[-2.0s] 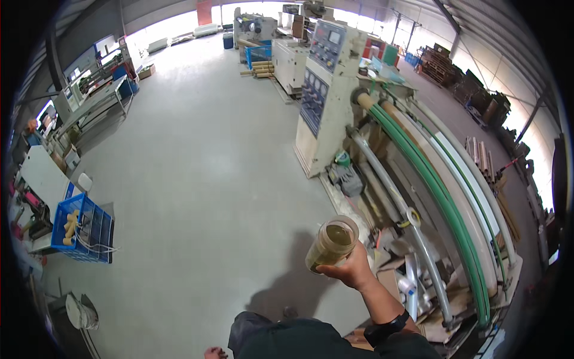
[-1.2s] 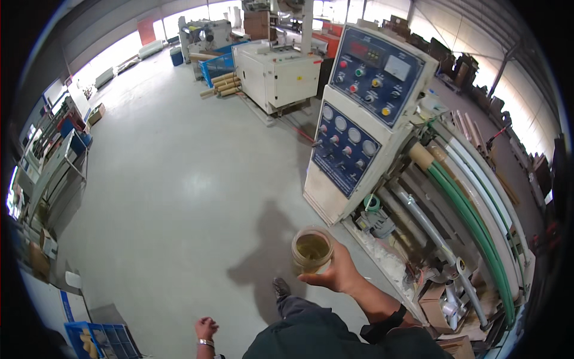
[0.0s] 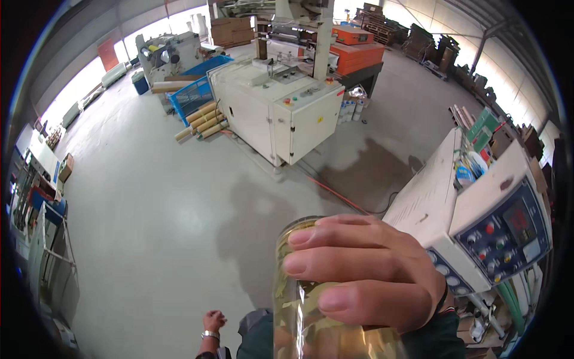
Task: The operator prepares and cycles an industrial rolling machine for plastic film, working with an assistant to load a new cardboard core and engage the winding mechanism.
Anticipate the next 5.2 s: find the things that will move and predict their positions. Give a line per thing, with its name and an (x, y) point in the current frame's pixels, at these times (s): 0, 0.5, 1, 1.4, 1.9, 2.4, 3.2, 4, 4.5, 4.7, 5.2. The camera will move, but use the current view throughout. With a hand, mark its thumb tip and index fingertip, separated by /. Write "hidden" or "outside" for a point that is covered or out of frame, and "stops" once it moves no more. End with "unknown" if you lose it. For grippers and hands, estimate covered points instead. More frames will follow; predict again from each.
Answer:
clear glass jar of tea: (327, 301) (260, 24) (276, 35) (315, 58) (306, 78) (278, 83) (277, 90) stops
left hand: (217, 315)/(217, 314) (213, 258)/(214, 258) (213, 210)/(214, 211) (231, 189)/(230, 191) (238, 158)/(238, 161) (228, 158)/(228, 160) (227, 158)/(227, 160) (252, 166)/(253, 167) (245, 182)/(243, 184) (242, 186)/(240, 188) (246, 190)/(245, 192)
right hand: (308, 325)/(322, 305) (254, 66)/(264, 35) (273, 59)/(281, 41) (306, 74)/(318, 63) (298, 89)/(309, 83) (274, 91)/(283, 85) (273, 100)/(283, 91) (313, 210)/(321, 213) (343, 246)/(353, 252) (347, 249)/(356, 253) (342, 239)/(344, 244)

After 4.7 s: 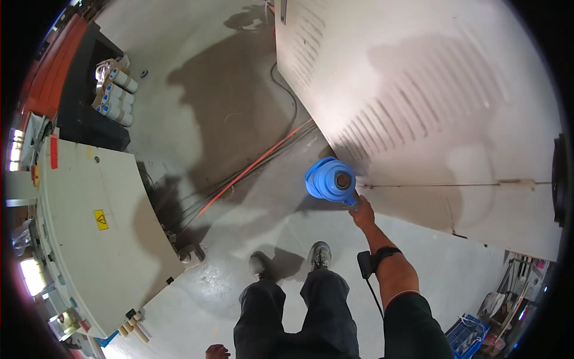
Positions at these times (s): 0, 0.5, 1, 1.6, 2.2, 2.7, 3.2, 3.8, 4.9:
blue thermos flask: (330, 180) (324, 188) (274, 280) outside hidden hidden hidden hidden hidden
dark round thermos stopper: (343, 180) (329, 176) (216, 301) hidden hidden hidden hidden hidden hidden
left hand: (222, 347)/(223, 345) (225, 336)/(227, 334) (200, 334)/(185, 317) unknown
right hand: (349, 210)/(360, 196) (329, 209)/(335, 205) (310, 287)/(315, 282) outside unknown

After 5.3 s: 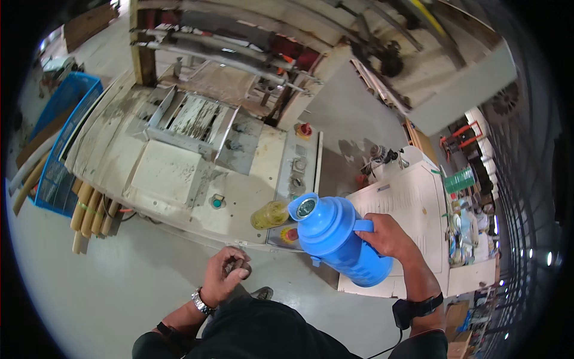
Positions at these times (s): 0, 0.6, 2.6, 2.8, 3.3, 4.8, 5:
blue thermos flask: (341, 239) (333, 274) (369, 281) (366, 277) (342, 265) (337, 264) (337, 264)
dark round thermos stopper: (236, 267) (360, 259) (399, 266) (388, 274) (357, 268) stops
left hand: (247, 269)/(241, 258) (366, 267)/(364, 249) (397, 274)/(402, 262) (386, 279)/(392, 270) (354, 271)/(361, 265) (417, 271)/(420, 269) (421, 272)/(424, 269)
right hand: (357, 233)/(365, 231) (371, 284)/(372, 274) (387, 292)/(389, 288) (372, 299)/(376, 294) (336, 316)/(340, 312) (355, 310)/(356, 307) (358, 307)/(358, 304)

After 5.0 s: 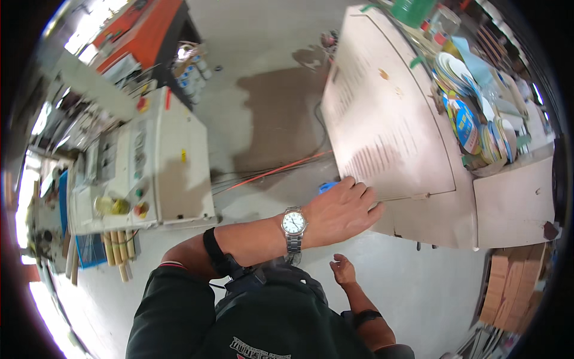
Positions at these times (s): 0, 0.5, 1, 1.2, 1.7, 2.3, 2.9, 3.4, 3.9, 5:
clear glass jar of tea: (111, 206) (111, 206) (111, 206) (117, 204) (190, 253) (398, 309) (495, 282) (521, 250) (535, 225) (548, 186)
left hand: (359, 215)/(372, 206) (244, 250)/(245, 223) (121, 219)/(98, 219) (130, 202)/(118, 197) (128, 230)/(114, 212) (386, 309)/(404, 292) (486, 291)/(495, 275) (516, 258)/(520, 246) (532, 231)/(534, 222) (548, 188)/(548, 180)
right hand: (331, 263)/(335, 256) (329, 290)/(332, 287) (307, 276)/(310, 272) (299, 279)/(305, 275) (299, 310)/(301, 311) (372, 320)/(371, 316) (365, 346)/(360, 347) (453, 315)/(451, 315) (466, 293)/(464, 294) (505, 247)/(503, 248)

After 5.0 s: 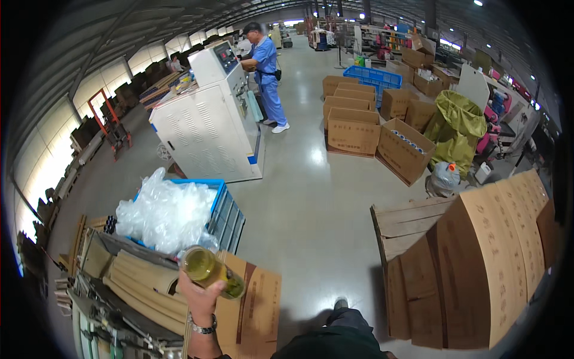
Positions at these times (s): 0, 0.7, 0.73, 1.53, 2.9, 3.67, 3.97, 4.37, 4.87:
clear glass jar of tea: (213, 273) (216, 82) (217, 78) (214, 35) (189, 45) hidden hidden hidden hidden
left hand: (222, 281)/(195, 258) (221, 77)/(210, 79) (221, 72)/(210, 74) (216, 28)/(210, 31) (192, 38)/(184, 42) unknown
right hand: (379, 358)/(378, 358) (362, 187)/(361, 187) (361, 186)/(360, 188) (338, 133)/(337, 135) (310, 115)/(312, 118) (311, 114)/(312, 117) (321, 107)/(321, 109) (313, 100)/(314, 102) (296, 86)/(297, 89)

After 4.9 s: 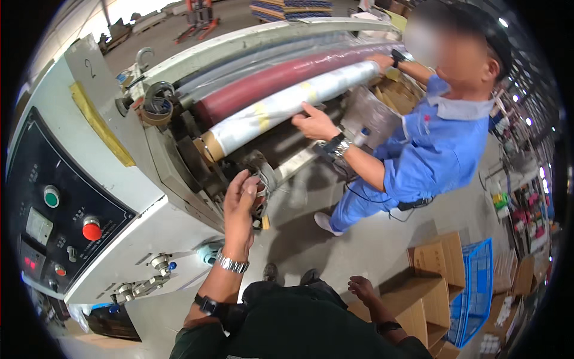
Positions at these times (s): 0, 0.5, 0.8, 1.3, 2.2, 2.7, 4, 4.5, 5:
roll of clear plastic film: (291, 103) (314, 93) (313, 92) (325, 87) (350, 77) (350, 77) (349, 76) (341, 84) (337, 117)
left hand: (251, 183)/(248, 173) (240, 104)/(261, 123) (250, 100)/(268, 116) (263, 119)/(270, 125) (250, 119)/(257, 122) (244, 115)/(251, 119) (256, 121)/(263, 127) (284, 150)/(291, 159) (328, 231)/(330, 236)
right hand: (350, 283)/(350, 280) (359, 238)/(356, 233) (355, 224)/(352, 219) (326, 133)/(317, 136) (299, 104)/(296, 108) (299, 105)/(297, 111) (300, 111)/(298, 118) (318, 133)/(316, 138) (343, 159)/(336, 165)

